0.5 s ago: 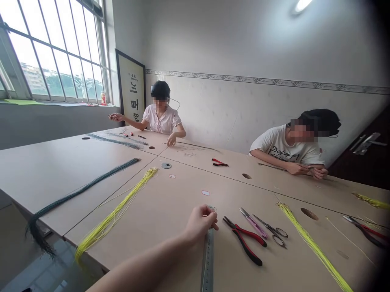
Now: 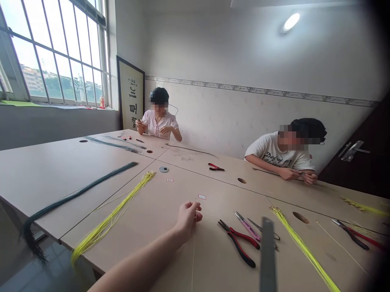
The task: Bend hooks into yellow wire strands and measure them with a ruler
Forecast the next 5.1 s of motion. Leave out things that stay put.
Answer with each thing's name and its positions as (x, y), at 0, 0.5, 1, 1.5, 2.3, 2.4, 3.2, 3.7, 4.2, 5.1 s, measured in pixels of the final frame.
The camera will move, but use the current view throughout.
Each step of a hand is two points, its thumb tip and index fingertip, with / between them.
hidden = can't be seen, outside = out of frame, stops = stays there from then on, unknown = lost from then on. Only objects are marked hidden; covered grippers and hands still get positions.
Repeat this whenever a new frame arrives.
steel ruler: hidden (276, 272) (288, 250) (265, 239) (253, 234) (252, 234) (251, 235) (254, 231) (251, 230) (250, 230)
yellow wire strand with hook: (194, 260) (196, 253) (204, 253) (206, 246) stops
left hand: (199, 200)/(202, 204) (204, 205)/(206, 212) (213, 213)/(211, 221) (215, 220)/(213, 227) (216, 226)/(217, 231) (217, 225)/(216, 231) (218, 230)/(214, 232) (215, 224)/(210, 227) (219, 234)/(214, 234) (219, 237)/(214, 235)

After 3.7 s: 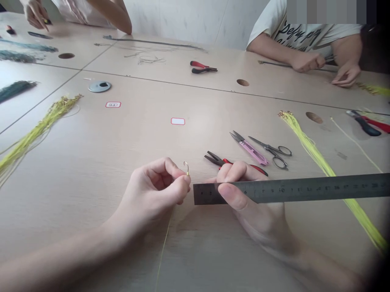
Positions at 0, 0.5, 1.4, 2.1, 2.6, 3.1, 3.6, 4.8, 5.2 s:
steel ruler: (299, 189) (294, 192) (290, 190) (287, 191) (285, 191) (283, 191) stops
yellow wire strand with hook: (165, 239) (164, 243) (164, 246) stops
left hand: (190, 177)/(179, 188) (198, 195)/(186, 204) (199, 198)/(187, 206) (198, 200)/(188, 206) stops

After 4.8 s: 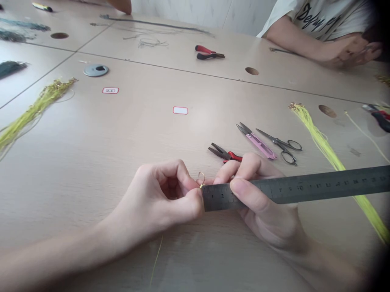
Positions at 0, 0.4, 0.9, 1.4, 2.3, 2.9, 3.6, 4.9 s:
steel ruler: (305, 188) (304, 188) (304, 188) (304, 188) (305, 187) (304, 187) (304, 188) (202, 167)
yellow wire strand with hook: (160, 245) (160, 245) (160, 244) (161, 245) (161, 245) (161, 245) (161, 245) (164, 238)
left hand: (200, 196)/(189, 202) (199, 197)/(188, 201) (199, 197)/(188, 203) (199, 197)/(188, 203) (198, 197)/(189, 203) (199, 198)/(188, 204) (199, 197)/(188, 203) (196, 178)/(183, 188)
right hand: (232, 177)/(245, 193) (230, 177)/(244, 193) (232, 178)/(247, 193) (232, 177)/(245, 193) (232, 178)/(244, 193) (230, 177)/(244, 193) (230, 177)/(245, 192) (186, 207)/(214, 214)

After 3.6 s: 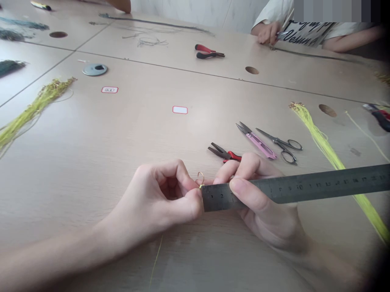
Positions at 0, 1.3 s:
steel ruler: (305, 187) (202, 167)
left hand: (199, 197)/(188, 203) (195, 178)/(183, 188)
right hand: (230, 176)/(245, 192) (185, 207)/(214, 214)

